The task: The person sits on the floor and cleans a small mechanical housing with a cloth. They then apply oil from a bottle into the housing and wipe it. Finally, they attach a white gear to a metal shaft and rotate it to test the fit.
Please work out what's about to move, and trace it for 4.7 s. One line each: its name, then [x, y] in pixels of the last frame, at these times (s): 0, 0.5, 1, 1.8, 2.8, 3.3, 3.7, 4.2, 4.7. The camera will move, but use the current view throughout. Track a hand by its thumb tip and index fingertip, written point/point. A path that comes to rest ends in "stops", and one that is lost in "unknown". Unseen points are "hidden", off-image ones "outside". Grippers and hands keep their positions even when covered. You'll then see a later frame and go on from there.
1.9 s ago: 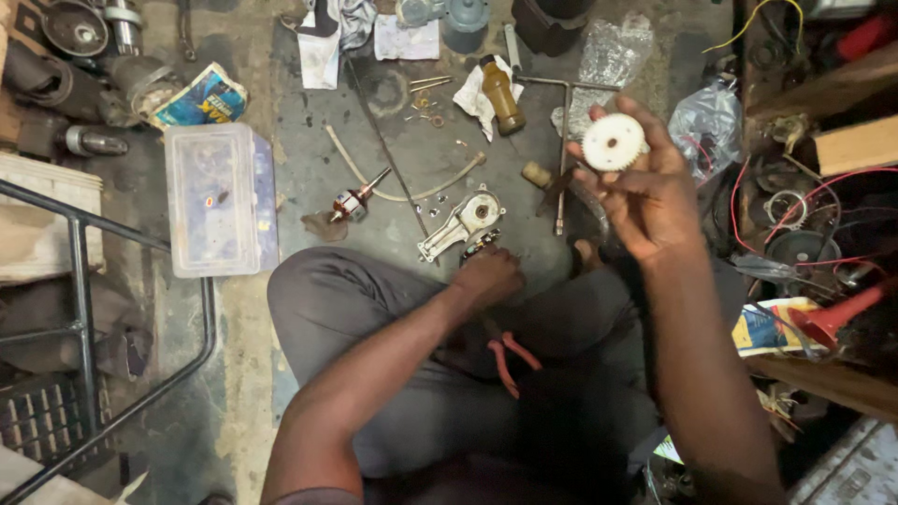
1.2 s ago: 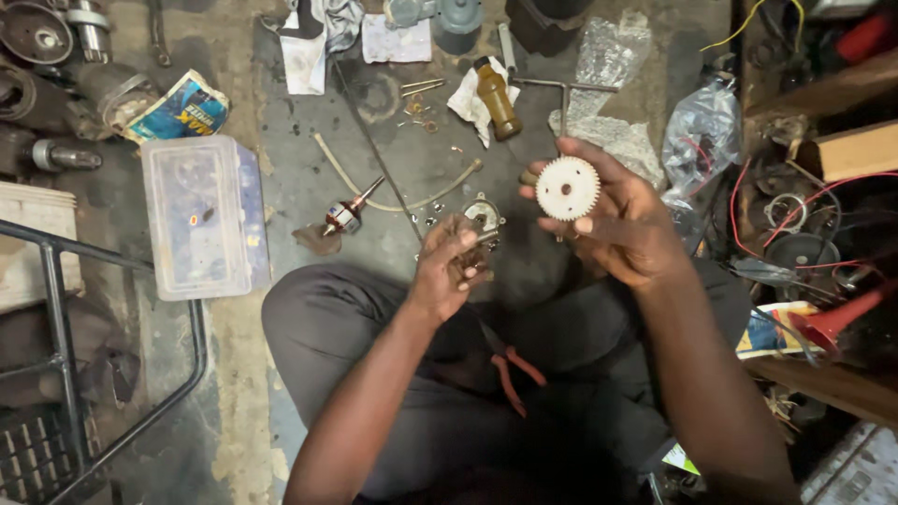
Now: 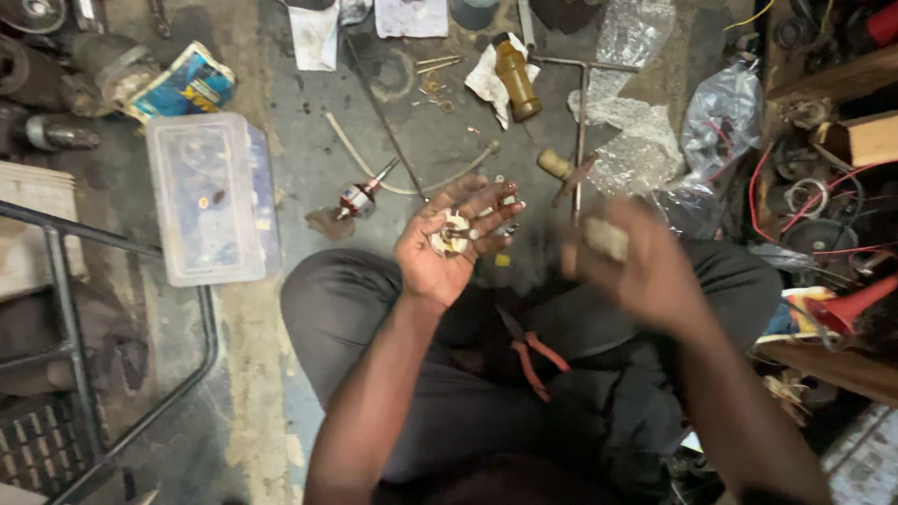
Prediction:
white plastic gear: [606, 238] [645, 304] [688, 377] [602, 436] hidden hidden hidden hidden hidden
metal shaft with round plate: [452, 234] [504, 309] [555, 383] [459, 252] [444, 208] stops
dark cloth rag: [627, 410] [627, 410] [629, 371] hidden hidden hidden hidden hidden hidden
left hand: [437, 215]/[483, 180] [521, 291]/[565, 256] [546, 366]/[589, 319] [449, 237]/[462, 193] [400, 181]/[441, 170] [405, 176]/[448, 168] stops
right hand: [579, 267]/[580, 240] [669, 403]/[681, 370] [663, 366]/[666, 346] [590, 472]/[573, 446] [463, 115]/[462, 93] [457, 107]/[458, 88] [454, 110]/[463, 95] [460, 106]/[460, 102] [469, 94]/[462, 89]

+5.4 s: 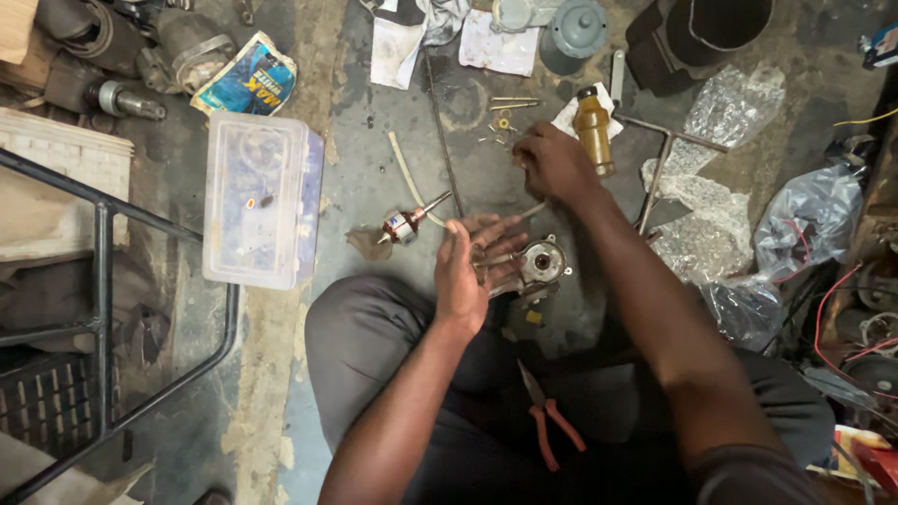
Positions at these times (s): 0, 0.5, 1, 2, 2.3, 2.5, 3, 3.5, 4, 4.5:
metal shaft with round plate: [480, 260] [462, 258] [476, 262] [471, 261] [473, 262] [472, 263] [474, 262] [461, 255] [463, 250] [473, 258]
left hand: [447, 221]/[491, 220] [404, 225]/[470, 206] [427, 224]/[489, 207] [422, 222]/[486, 205] [424, 223]/[489, 206] [426, 223]/[492, 206] [431, 225]/[499, 203] [410, 223]/[470, 200] [414, 219]/[474, 198] [429, 220]/[490, 205]
right hand: [522, 157]/[518, 152] [518, 208]/[502, 204] [519, 267]/[499, 253] [507, 280]/[496, 256] [503, 279]/[496, 255] [491, 291]/[479, 254] [490, 281]/[480, 258] [524, 114]/[512, 104] [516, 104]/[511, 95] [578, 243]/[568, 227]

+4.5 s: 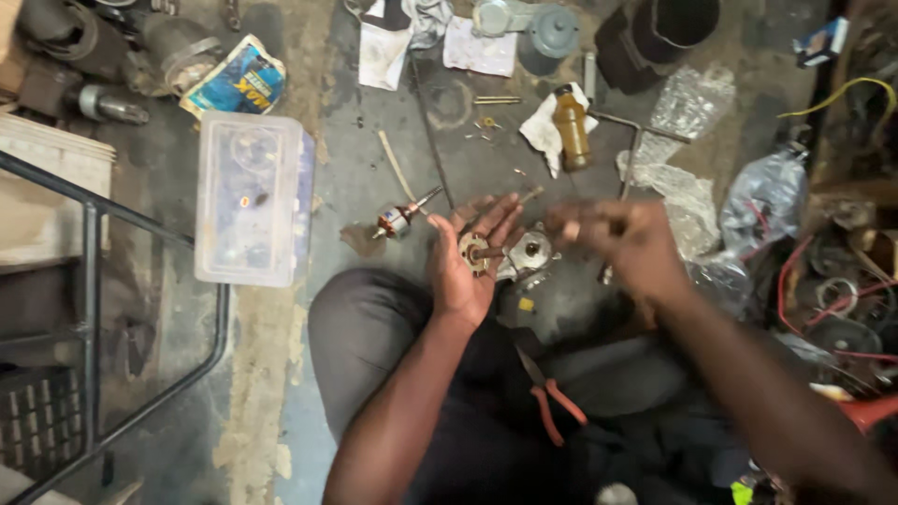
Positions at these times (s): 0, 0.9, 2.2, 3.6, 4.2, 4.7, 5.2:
metal shaft with round plate: [474, 252] [498, 264] [509, 277] [465, 262] [503, 299] [509, 299] [511, 303]
amber oil bottle: [571, 129] [571, 129] [571, 129] [590, 118] [559, 317] [543, 326] [552, 320]
left hand: [431, 217]/[488, 202] [453, 223]/[514, 210] [469, 231]/[533, 220] [410, 222]/[461, 219] [447, 247]/[517, 229] [457, 245]/[520, 231] [460, 248]/[524, 233]
right hand: [573, 235]/[563, 220] [528, 286]/[520, 265] [518, 296]/[517, 271] [591, 144]/[617, 119] [607, 299]/[583, 254] [600, 295]/[575, 265] [609, 290]/[581, 260]

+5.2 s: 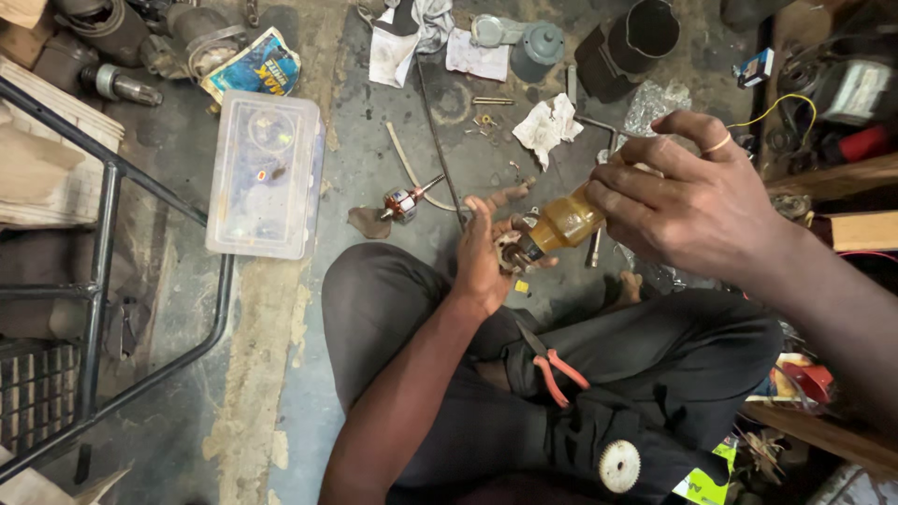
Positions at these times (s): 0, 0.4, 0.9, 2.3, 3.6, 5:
right hand: [610, 210]/[590, 180] [606, 211]/[586, 181] [602, 216]/[587, 183] [614, 222]/[598, 186] [612, 221]/[595, 186] [595, 226]/[591, 188]

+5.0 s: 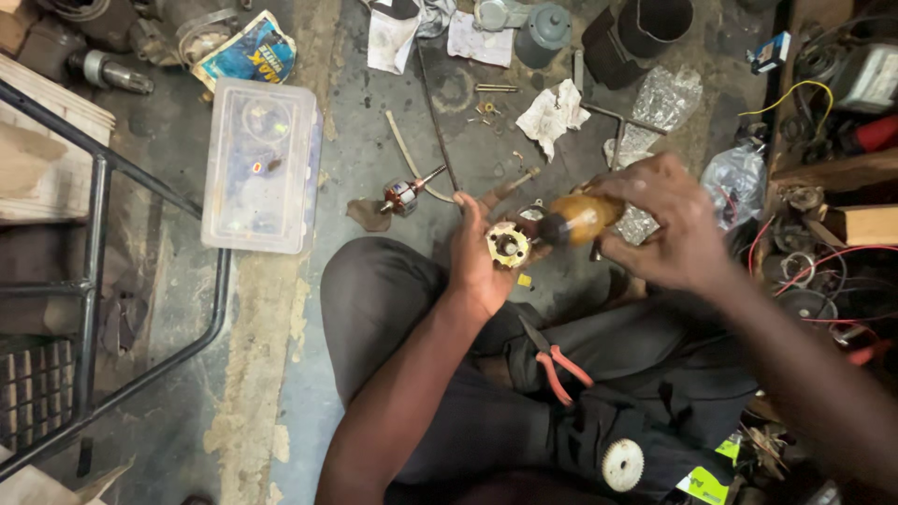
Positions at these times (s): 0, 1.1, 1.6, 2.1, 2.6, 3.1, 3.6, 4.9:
metal shaft with round plate: [508, 244] [426, 213] [448, 233] [464, 196] [478, 182] [464, 176] [460, 171] [460, 171]
amber oil bottle: [581, 217] [584, 158] stops
blue grease pouch: [248, 53] [248, 53] [248, 53] [248, 53] [248, 53] [248, 53] [248, 53] [300, 37]
left hand: [458, 192]/[512, 185] [364, 178]/[422, 168] [392, 187]/[447, 187] [437, 151]/[467, 164] [488, 150]/[479, 158] [469, 135]/[460, 147] [315, 56]/[294, 45] [318, 54]/[305, 25]
right hand: [601, 221]/[597, 182] [646, 231]/[639, 200] [571, 408]/[537, 360] [586, 466]/[571, 452] [567, 468]/[569, 450] [571, 461]/[578, 451] [569, 442]/[559, 430] [526, 404]/[528, 392]

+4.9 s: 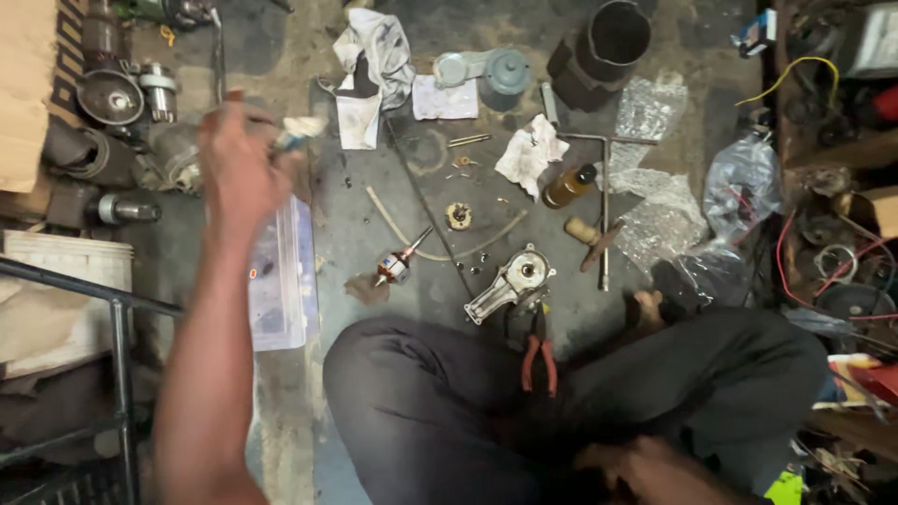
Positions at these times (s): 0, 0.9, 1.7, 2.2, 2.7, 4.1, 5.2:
blue grease pouch: [285, 137] [551, 305] [567, 353] [575, 364] [573, 366] [577, 357] [557, 308]
left hand: [300, 154]/[284, 132] [531, 304]/[531, 290] [553, 317]/[559, 308] [562, 326]/[566, 319] [557, 321]/[566, 317] [564, 330]/[566, 303] [535, 309]/[544, 272]
right hand: [560, 465]/[560, 451] [555, 338]/[553, 324] [584, 330]/[581, 316] [589, 332]/[594, 320] [597, 309]/[582, 319] [583, 331]/[593, 312] [559, 366]/[560, 282]

